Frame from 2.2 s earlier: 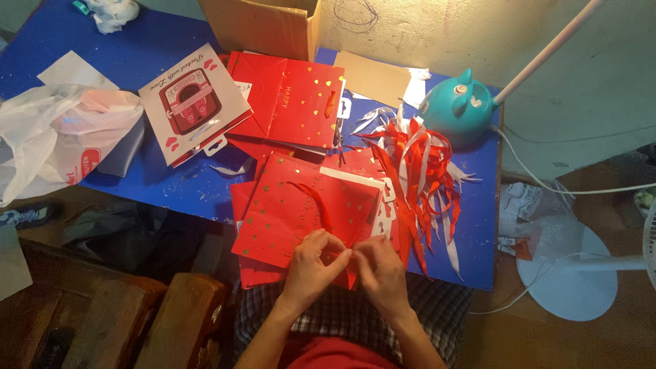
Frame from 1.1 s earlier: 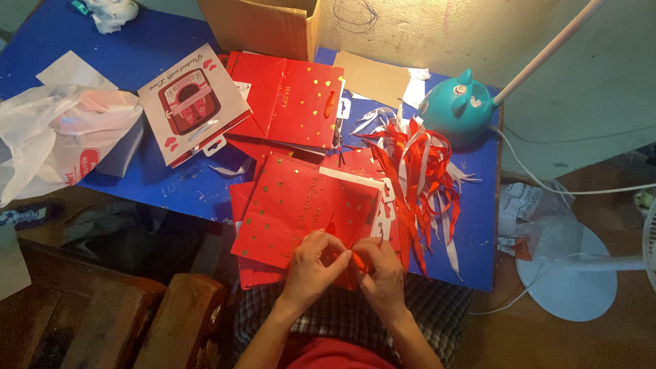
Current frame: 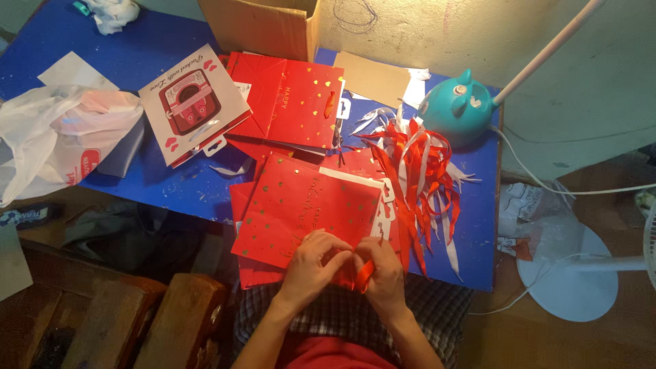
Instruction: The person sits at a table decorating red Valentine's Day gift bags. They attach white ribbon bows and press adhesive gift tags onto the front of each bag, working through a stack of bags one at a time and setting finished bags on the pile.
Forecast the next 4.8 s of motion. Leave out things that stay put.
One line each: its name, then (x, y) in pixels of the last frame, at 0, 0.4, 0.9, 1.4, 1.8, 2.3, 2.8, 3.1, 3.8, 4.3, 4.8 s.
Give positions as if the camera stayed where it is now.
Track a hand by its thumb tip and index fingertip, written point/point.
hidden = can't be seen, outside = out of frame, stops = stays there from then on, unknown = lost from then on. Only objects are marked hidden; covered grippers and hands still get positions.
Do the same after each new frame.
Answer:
red gift bag with gold hearts: (305, 215) (305, 216) (306, 214) (308, 215) (306, 215) (302, 215) (305, 220) (315, 223) (309, 171) stops
red gift bag with gold hearts and barcode: (287, 101) (287, 101) (287, 101) (287, 101) (287, 101) (287, 101) (287, 101) (287, 101) (299, 115) (309, 224) (306, 228)
red ribbon handle: (364, 276) (364, 284) (364, 286) (373, 284) (426, 208) (409, 189) hidden hidden hidden hidden hidden
red ribbon handle: (329, 105) (329, 105) (329, 105) (329, 105) (329, 105) (329, 105) (329, 105) (329, 105) (329, 105) (329, 105) (358, 227)
left hand: (348, 254)/(346, 251) (342, 257)/(346, 250) (343, 261)/(344, 255) (352, 258)/(344, 242) (347, 256)/(343, 244) (339, 248)/(338, 233) (338, 235)/(337, 223) (329, 176)/(322, 148) (315, 149)/(315, 136) (360, 289)/(355, 273) (360, 225)/(350, 226)
right hand: (354, 254)/(358, 250) (360, 256)/(361, 250) (360, 261)/(360, 244) (365, 259)/(360, 244) (421, 170)/(430, 160) (407, 222)/(409, 206) (340, 247)/(352, 213) (327, 247)/(337, 214) (326, 244)/(339, 209) (382, 234)/(382, 204) (383, 236)/(372, 215)

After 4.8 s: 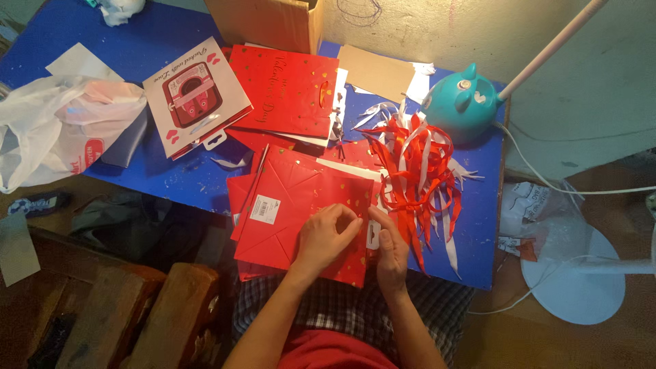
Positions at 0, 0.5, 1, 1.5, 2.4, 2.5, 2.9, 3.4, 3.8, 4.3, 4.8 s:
red gift bag with gold hearts and barcode: (305, 221) (302, 226) (303, 226) (302, 231) (302, 243) stops
red ribbon handle: (358, 222) (347, 227) (349, 229) (348, 233) (346, 242) (341, 244) (345, 247) (345, 239) (338, 264) (340, 232) (329, 232)
left hand: (360, 220)/(350, 221) (343, 232)/(339, 238) (347, 241)/(344, 227) (348, 237)/(346, 234) (336, 246)/(337, 248) (331, 240)/(330, 243) (352, 247)/(348, 236) (345, 241)/(342, 238) (325, 225)/(328, 219) (337, 227)/(336, 227) (337, 229)/(335, 229)
right hand: (383, 231)/(372, 211) (370, 236)/(382, 218) (358, 238)/(364, 213) (361, 234)/(355, 232) (369, 236)/(368, 241) (369, 237)/(365, 242) (368, 239)/(364, 240) (368, 238)/(363, 239) (367, 239)/(363, 241) stops

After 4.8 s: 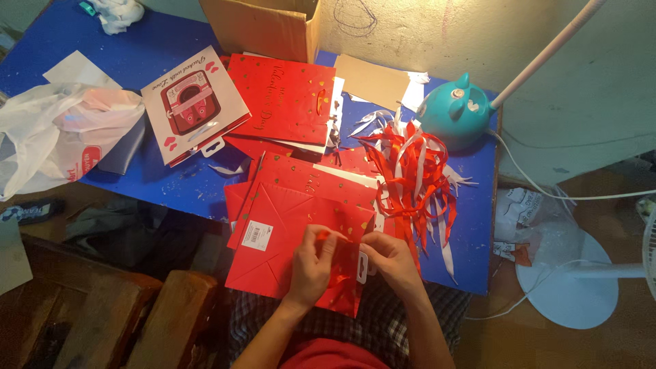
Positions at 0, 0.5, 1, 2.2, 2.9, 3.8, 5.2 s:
red ribbon handle: (326, 238) (322, 248) (314, 246) (335, 256) (332, 252) (327, 251) (309, 245)
left hand: (334, 235)/(333, 235) (342, 238)/(341, 239) (332, 234)/(333, 239) (350, 245)/(346, 242) (350, 244)/(352, 232) (346, 243)/(343, 239) (326, 233)/(326, 230)

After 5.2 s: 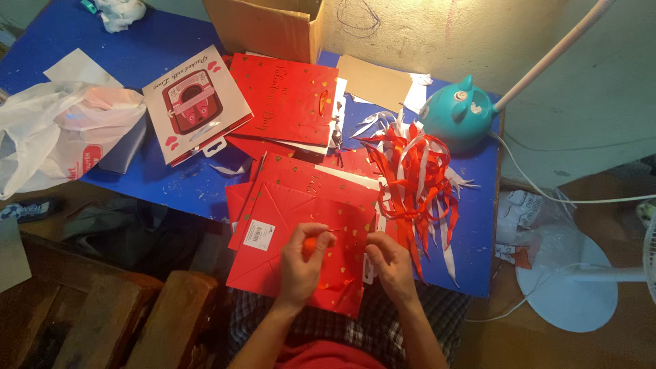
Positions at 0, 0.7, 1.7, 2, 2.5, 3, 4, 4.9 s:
red ribbon handle: (310, 246) (277, 245) (277, 245) (277, 245) (277, 243) (277, 244) (290, 250) (289, 253)
left hand: (327, 234)/(326, 231) (362, 297)/(346, 273) (358, 279)/(343, 266) (353, 274)/(341, 263) (352, 271)/(341, 263) stops
right hand: (369, 248)/(362, 243) (376, 239)/(373, 230) (369, 276)/(357, 258) (362, 275)/(354, 260) (357, 271)/(355, 260) (360, 269)/(362, 260) (364, 259)/(364, 255) (360, 270)/(359, 252)

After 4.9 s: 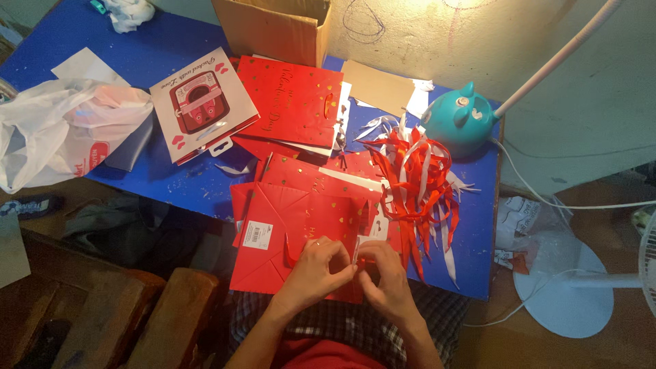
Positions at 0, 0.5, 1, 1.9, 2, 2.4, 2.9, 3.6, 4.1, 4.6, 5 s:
red ribbon handle: (290, 254) (360, 265) (362, 262) (356, 269) (356, 269) (359, 266) hidden hidden hidden hidden hidden
left hand: (353, 269)/(342, 266) (353, 269)/(341, 268) (352, 269)/(342, 267) (352, 270)/(341, 267) (352, 270)/(341, 266) (353, 269)/(342, 266) (354, 275)/(343, 268) (344, 271)/(344, 264) (343, 276)/(341, 270) stops
right hand: (361, 272)/(360, 254) (372, 258)/(372, 250) (370, 258)/(371, 255) (357, 269)/(360, 260) (357, 270)/(360, 263) (362, 263)/(365, 255) (363, 266)/(363, 255) (363, 267)/(361, 258) (361, 273)/(359, 264) stops

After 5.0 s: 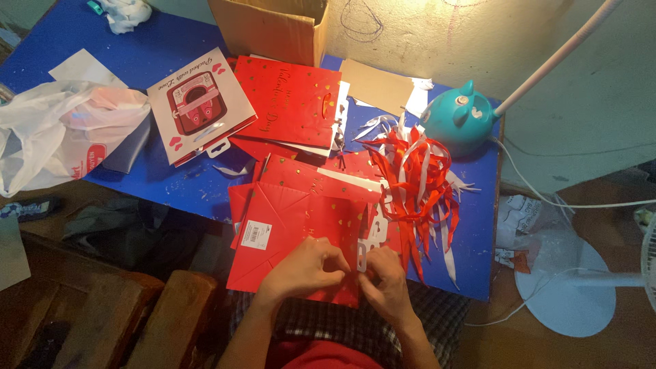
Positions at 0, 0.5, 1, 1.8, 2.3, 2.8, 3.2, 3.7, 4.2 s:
red gift bag with gold hearts and barcode: (299, 244) (299, 244) (299, 243) (301, 243) (302, 243) (299, 242) (299, 240) (323, 235) (322, 261)
red ribbon handle: hidden hidden hidden (358, 265) (408, 190) hidden hidden hidden hidden
left hand: (339, 276)/(345, 269) (339, 273)/(345, 267) (350, 270)/(344, 264) (350, 267)/(341, 258) (350, 266)/(340, 258) (344, 262)/(336, 256) (338, 256)/(334, 245) (378, 337)/(383, 325) (395, 312)/(402, 279)
right hand: (361, 274)/(360, 264) (357, 280)/(359, 257) (356, 277)/(356, 258) (365, 258)/(361, 253) (406, 180)/(411, 159) (373, 254)/(359, 238) (368, 280)/(347, 243) (386, 256)/(377, 241) (397, 250)/(398, 237)

